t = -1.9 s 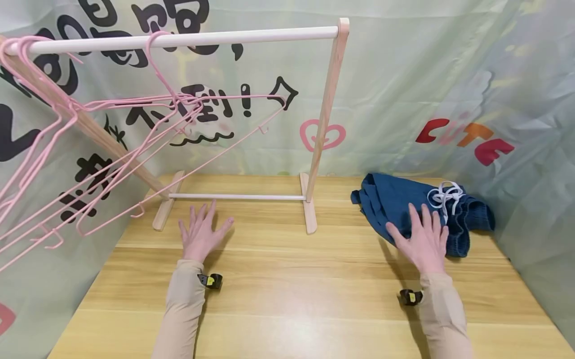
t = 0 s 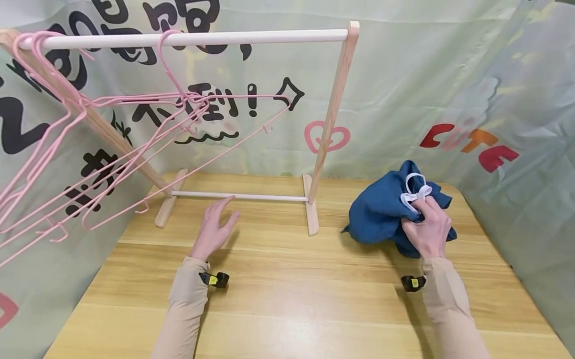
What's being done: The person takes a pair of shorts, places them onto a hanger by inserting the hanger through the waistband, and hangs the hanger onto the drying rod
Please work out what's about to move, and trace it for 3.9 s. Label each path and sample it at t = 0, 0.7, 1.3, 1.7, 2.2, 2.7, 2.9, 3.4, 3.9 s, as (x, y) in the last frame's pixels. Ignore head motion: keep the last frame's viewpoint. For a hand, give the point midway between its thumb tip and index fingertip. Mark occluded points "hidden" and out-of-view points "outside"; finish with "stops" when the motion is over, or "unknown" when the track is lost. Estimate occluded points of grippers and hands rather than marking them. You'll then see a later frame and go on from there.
blue shorts with white drawstring: (394, 207) (304, 258) (309, 257) (313, 246) (310, 229) (309, 250) (308, 251) (309, 240) (310, 203)
left hand: (241, 205) (274, 208) (292, 217) (291, 214) (279, 192) (285, 214) (277, 214) (261, 199) (259, 149)
right hand: (415, 211) (329, 237) (346, 232) (352, 197) (348, 175) (338, 206) (343, 213) (360, 199) (384, 140)

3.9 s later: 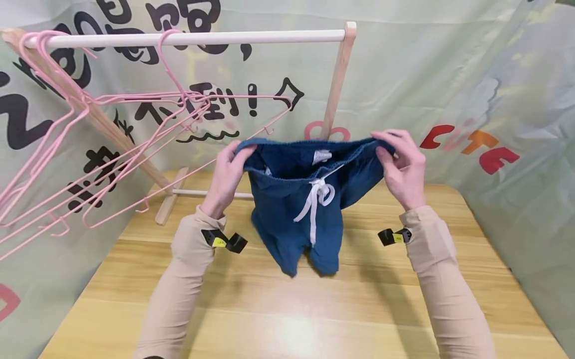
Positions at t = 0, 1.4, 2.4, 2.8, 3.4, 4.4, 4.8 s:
blue shorts with white drawstring: (307, 201) (310, 233) stops
left hand: (258, 148) (260, 216) (253, 208) (247, 190) (173, 149) (149, 146) (150, 150)
right hand: (382, 141) (364, 223) (365, 203) stops

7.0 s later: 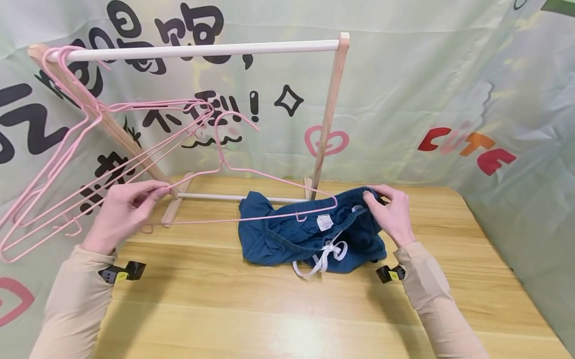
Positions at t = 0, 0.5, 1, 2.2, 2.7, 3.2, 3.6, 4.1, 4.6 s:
blue shorts with white drawstring: (314, 233) (314, 232) (315, 231) (316, 231) (323, 228) (326, 233) (328, 232) stops
pink wire hanger: (223, 166) (245, 174) (268, 175) (319, 181) (330, 173) (334, 175) (339, 174) (351, 171) (352, 171)
left hand: (170, 193) (190, 194) (212, 192) (268, 196) (280, 191) (283, 192) (295, 193) (296, 238) (281, 236)
right hand: (372, 190) (368, 185) (363, 180) (349, 171) (343, 171) (336, 179) (341, 179) (353, 174) (355, 175)

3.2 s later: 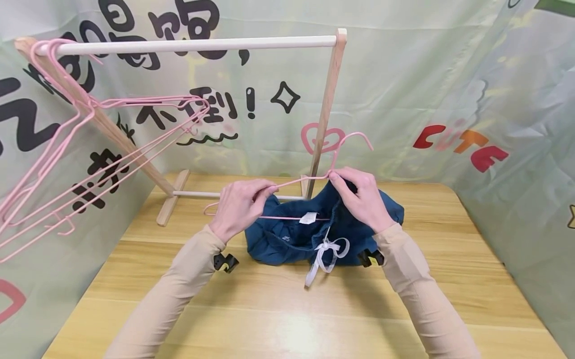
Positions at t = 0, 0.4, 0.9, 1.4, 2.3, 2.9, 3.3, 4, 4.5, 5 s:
pink wire hanger: (332, 173) (337, 172) (348, 168) (349, 168) (355, 169) (358, 169) (365, 174) (366, 179) (364, 181) (359, 178)
left hand: (280, 189) (292, 191) (293, 235) (278, 233) (257, 208) (241, 198) (234, 198) (229, 191) (236, 187) (253, 184)
right hand: (333, 176) (338, 176) (351, 172) (352, 172) (357, 173) (360, 174) (367, 179) (368, 184) (366, 186) (360, 183)

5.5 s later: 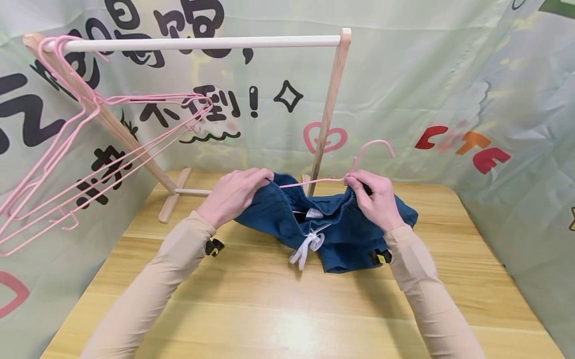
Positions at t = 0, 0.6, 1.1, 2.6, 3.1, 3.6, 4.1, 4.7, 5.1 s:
blue shorts with white drawstring: (322, 224) (318, 226) (305, 221) (301, 192) (294, 194) (289, 194) (290, 204) (288, 203) (274, 206)
pink wire hanger: (350, 177) (341, 173) (313, 162) (262, 116) (249, 113) (260, 118) (278, 131) (286, 128) (270, 135)
left hand: (275, 181) (286, 183) (260, 177) (215, 151) (201, 149) (208, 152) (221, 154) (207, 167) (191, 168)
right hand: (351, 181) (347, 178) (368, 182) (407, 173) (413, 174) (406, 172) (379, 171) (386, 166) (386, 166)

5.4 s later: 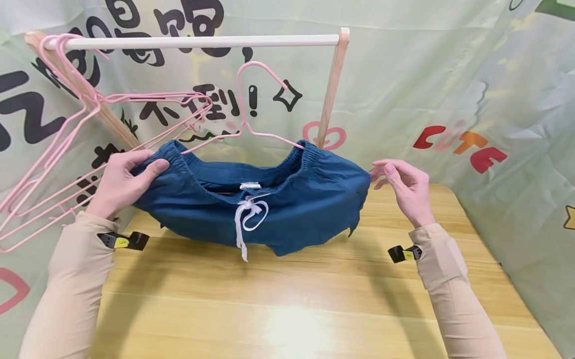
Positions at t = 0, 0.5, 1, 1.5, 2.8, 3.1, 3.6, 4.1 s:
blue shorts with white drawstring: (256, 203) (227, 194) (208, 189) (201, 178) (175, 165) (173, 168) (174, 174) (175, 178)
pink wire hanger: (245, 128) (211, 115) (195, 112) (174, 92) (149, 77) (151, 82) (156, 91) (161, 97)
left hand: (168, 166) (131, 168) (112, 169) (93, 163) (81, 160) (82, 164) (85, 170) (94, 169)
right hand: (385, 165) (386, 166) (386, 166) (388, 167) (389, 168) (394, 168) (407, 172) (421, 174)

